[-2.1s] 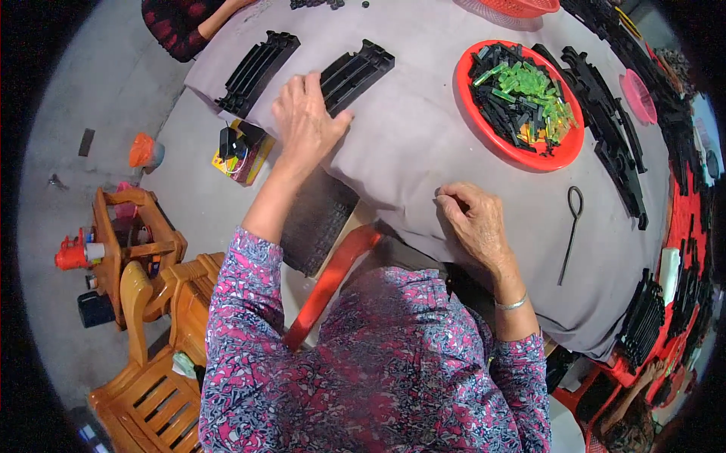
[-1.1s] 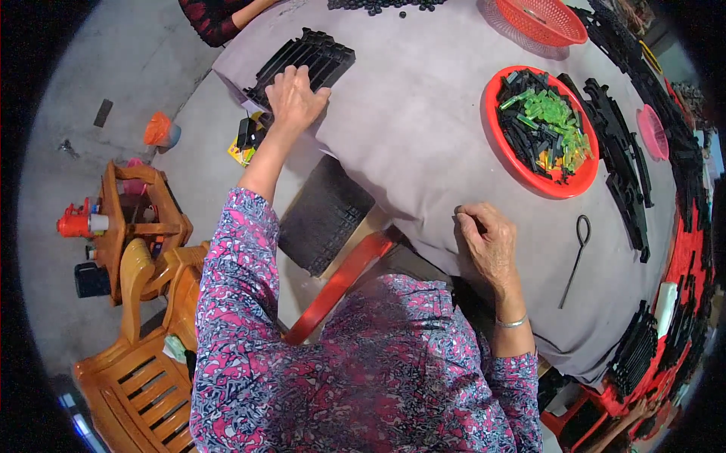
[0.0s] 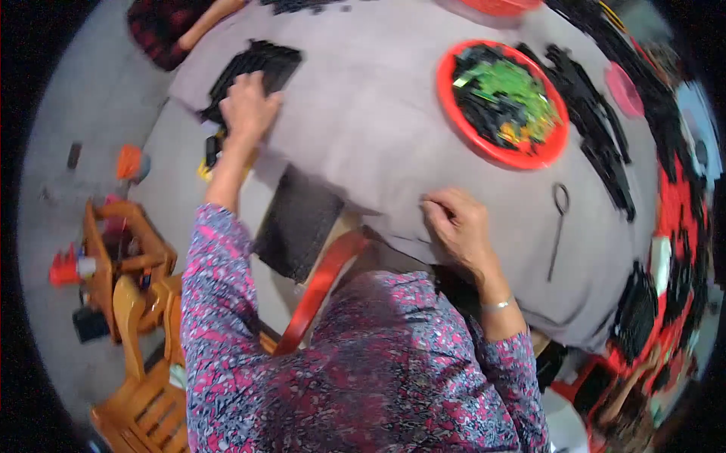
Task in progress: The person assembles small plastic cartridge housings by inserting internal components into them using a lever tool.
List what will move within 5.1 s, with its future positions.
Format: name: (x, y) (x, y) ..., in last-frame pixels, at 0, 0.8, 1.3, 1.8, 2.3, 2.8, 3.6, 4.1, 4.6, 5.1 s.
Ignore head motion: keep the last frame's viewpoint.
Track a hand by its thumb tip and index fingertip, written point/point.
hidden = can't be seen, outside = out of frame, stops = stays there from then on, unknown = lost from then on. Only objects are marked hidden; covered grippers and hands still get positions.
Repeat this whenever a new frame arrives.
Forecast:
long black plastic housing: (610, 178) (601, 163) (543, 229) (510, 238) (520, 240) (522, 234) (512, 241) (503, 237) (507, 240) (514, 252)
translucent green plastic insert: hidden hidden hidden hidden hidden hidden hidden hidden (527, 130) (496, 241)
left hand: (273, 95)/(256, 73) (371, 144)/(365, 117) (418, 175)/(417, 123) (457, 228)/(470, 203) (453, 226)/(468, 211) (462, 241)/(469, 220) (474, 242)/(493, 211) (471, 237)/(485, 218) (470, 239)/(482, 220) (471, 248)/(485, 229)
right hand: (427, 207)/(427, 201) (604, 181)/(619, 172) (526, 233)/(520, 227) (504, 230)/(508, 222) (543, 207)/(537, 207) (495, 257)/(498, 258) (499, 248)/(502, 230) (503, 123)/(508, 122) (532, 132)/(539, 150) (509, 253)/(508, 240)

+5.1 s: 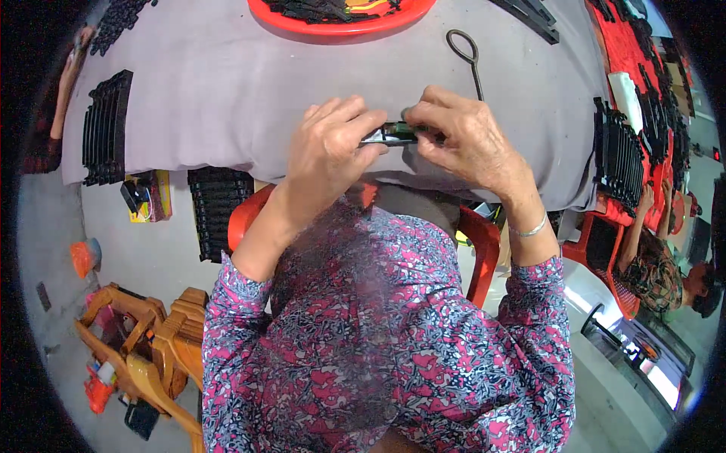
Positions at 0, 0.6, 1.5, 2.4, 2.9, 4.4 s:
metal lever rod with loop handle: (476, 79) (476, 79) (477, 82) (482, 81) (531, 86) (485, 115)
left hand: (377, 148)/(380, 120) (385, 133)/(389, 112) (380, 141)/(384, 112) (387, 148)/(398, 120) (388, 146)/(397, 119) (386, 145)/(399, 103)
right hand: (424, 135)/(414, 121) (414, 131)/(402, 117) (472, 76)/(483, 70) (473, 83)/(478, 78) (549, 49)/(529, 82) (504, 72)/(490, 118)

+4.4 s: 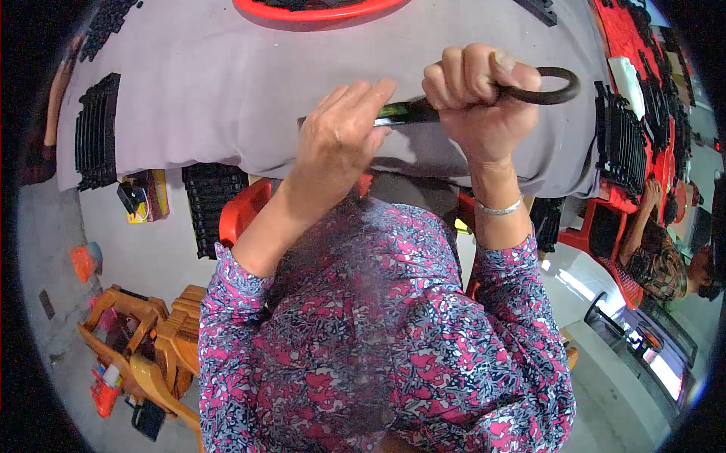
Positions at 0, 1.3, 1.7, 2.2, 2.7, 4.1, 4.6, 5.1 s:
metal lever rod with loop handle: (482, 94) (498, 69) (483, 65) (482, 78) stops
small black plastic insert: hidden hidden hidden hidden outside (386, 110) (398, 107) (397, 112)
left hand: (379, 131)/(391, 87) (361, 135)/(367, 83) (357, 144)/(345, 99) (359, 140)/(356, 108) (358, 147)/(354, 100) (358, 105)/(360, 91) (378, 111)/(377, 98) (370, 137)/(370, 103)
right hand: (502, 50)/(489, 100) (473, 34)/(484, 63) (460, 42)/(471, 41) outside outside (407, 106)/(408, 107) (414, 98)/(412, 108) (419, 104)/(420, 116)

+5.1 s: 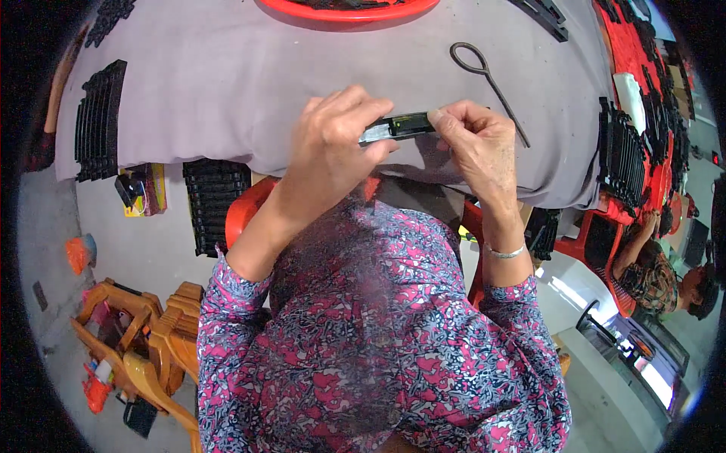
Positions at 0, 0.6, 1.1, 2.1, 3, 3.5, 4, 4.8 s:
long black plastic housing: (403, 127) (401, 128) (405, 129) (409, 127) (407, 123) (407, 123) (412, 123) (419, 121)
left hand: (384, 142)/(387, 109) (386, 146)/(385, 115) (380, 151)/(383, 113) (373, 154)/(397, 130) (371, 155)/(391, 133) (373, 157)/(391, 133) (375, 148)/(386, 131) (399, 141)/(408, 122)
right hand: (434, 112)/(434, 125) (427, 111)/(438, 126) (428, 112)/(436, 125) (430, 111)/(438, 122) (409, 146)/(408, 130) (408, 149)/(406, 136) (443, 127)/(445, 116) (460, 66)/(474, 63)

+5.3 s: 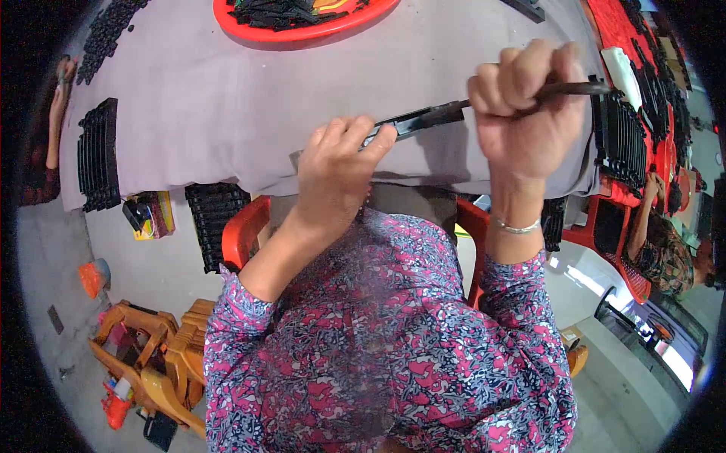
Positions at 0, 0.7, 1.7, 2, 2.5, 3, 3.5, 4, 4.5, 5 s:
long black plastic housing: (386, 131) (377, 136) (372, 139) (372, 136) (373, 139) (373, 134) (379, 129) (377, 130) (376, 133) (378, 127)
metal lever rod with loop handle: (522, 94) (435, 111) (423, 101) (420, 104) (427, 99) (431, 96) (468, 92) (464, 91) (466, 92) (459, 89)
right hand: (574, 51)/(534, 92) (428, 61)/(425, 90) (429, 42)/(443, 104) (427, 49)/(442, 105) (421, 54)/(439, 104) (438, 49)/(440, 101) (499, 50)/(473, 96) (492, 47)/(472, 95) (494, 53)/(473, 97) (487, 47)/(469, 90)

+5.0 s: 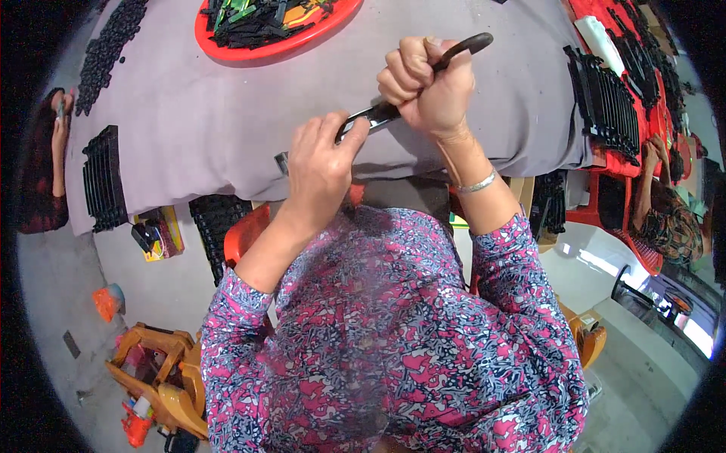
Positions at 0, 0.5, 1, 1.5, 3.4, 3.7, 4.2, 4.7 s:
long black plastic housing: (355, 126) (345, 132) (336, 137) (350, 131) (359, 116) stops
metal lever rod with loop handle: (422, 77) (449, 76) (413, 79) (472, 86) (375, 44) (384, 40) (382, 42) (374, 41)
left hand: (347, 144)/(361, 122) (328, 152)/(326, 116) (337, 152)/(331, 124) (318, 147)/(324, 118) (379, 179)/(381, 126) (378, 180)/(382, 124) (378, 180)/(384, 125) (378, 176)/(387, 133)
right hand: (440, 32)/(432, 76) (478, 31)/(460, 76) (440, 31)/(430, 83) (447, 77)/(437, 83) outside/(377, 31) outside/(400, 28) outside/(387, 24) outside/(376, 38)

